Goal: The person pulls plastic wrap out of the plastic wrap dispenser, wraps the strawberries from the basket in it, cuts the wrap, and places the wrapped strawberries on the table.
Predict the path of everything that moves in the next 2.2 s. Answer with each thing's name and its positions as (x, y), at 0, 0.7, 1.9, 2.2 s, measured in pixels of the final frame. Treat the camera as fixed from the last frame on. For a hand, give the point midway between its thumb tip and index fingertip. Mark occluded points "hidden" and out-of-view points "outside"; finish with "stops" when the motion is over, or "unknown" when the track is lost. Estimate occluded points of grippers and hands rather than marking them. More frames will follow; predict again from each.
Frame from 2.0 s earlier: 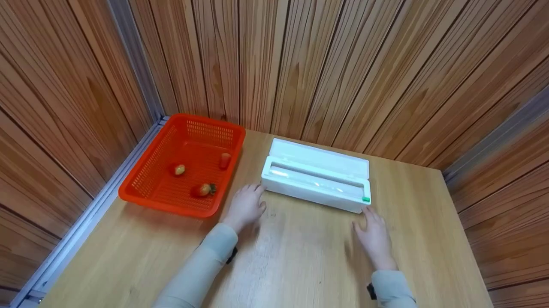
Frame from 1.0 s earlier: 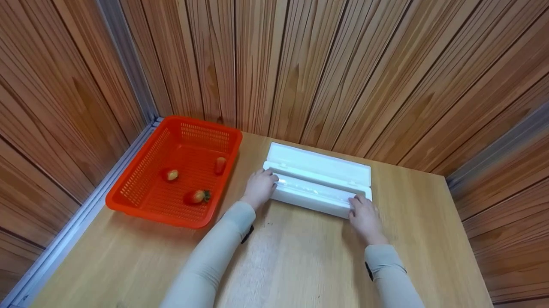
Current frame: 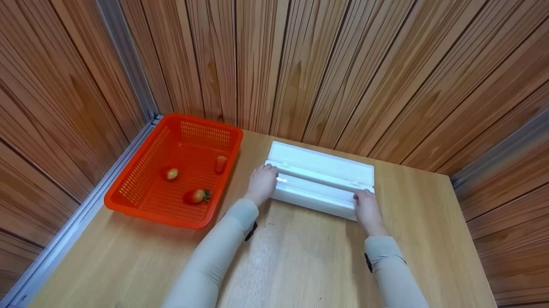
clear plastic wrap sheet: (316, 189) (320, 182) (325, 176) (326, 173)
right hand: (360, 200) (369, 191) (387, 175) (392, 171)

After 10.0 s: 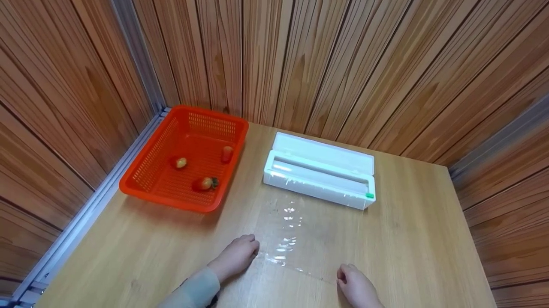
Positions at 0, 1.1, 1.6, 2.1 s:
left hand: (262, 254) (256, 255) (259, 243) (232, 162)
right hand: (342, 280) (373, 195) stops

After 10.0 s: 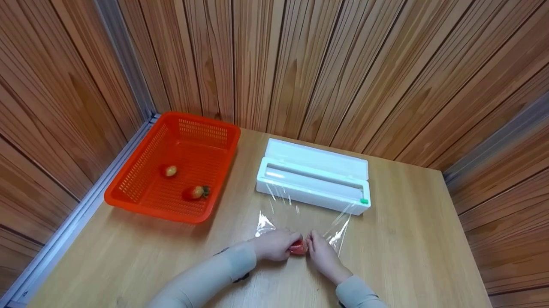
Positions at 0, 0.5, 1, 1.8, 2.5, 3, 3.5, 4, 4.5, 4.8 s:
left hand: (298, 249) (306, 244) (303, 238) (302, 239) (303, 238) (303, 239) (303, 239) (302, 239) (304, 236) (304, 234)
right hand: (311, 241) (318, 239) (318, 251) (347, 235) (348, 252) (347, 243) (350, 239) (351, 244) (347, 240) (316, 241)

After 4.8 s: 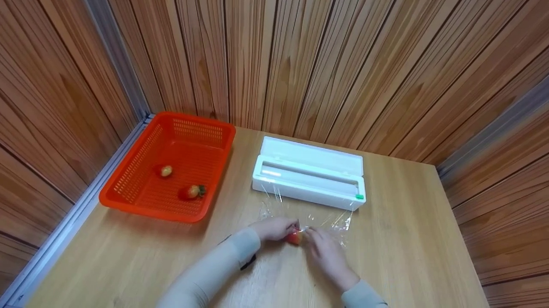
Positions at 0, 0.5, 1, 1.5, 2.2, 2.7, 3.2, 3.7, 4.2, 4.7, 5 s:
clear plastic wrap sheet: (306, 222) (304, 220) (303, 220) (301, 220) (300, 217) (301, 217) (300, 216) stops
red strawberry: (293, 237) (293, 235) (292, 231) (293, 230) (293, 227) (295, 222) (296, 218) (297, 216) (297, 214) stops
right hand: (313, 237) (299, 236) (300, 233) (301, 229) (301, 226) (302, 220) (306, 215) (315, 221) (327, 220) stops

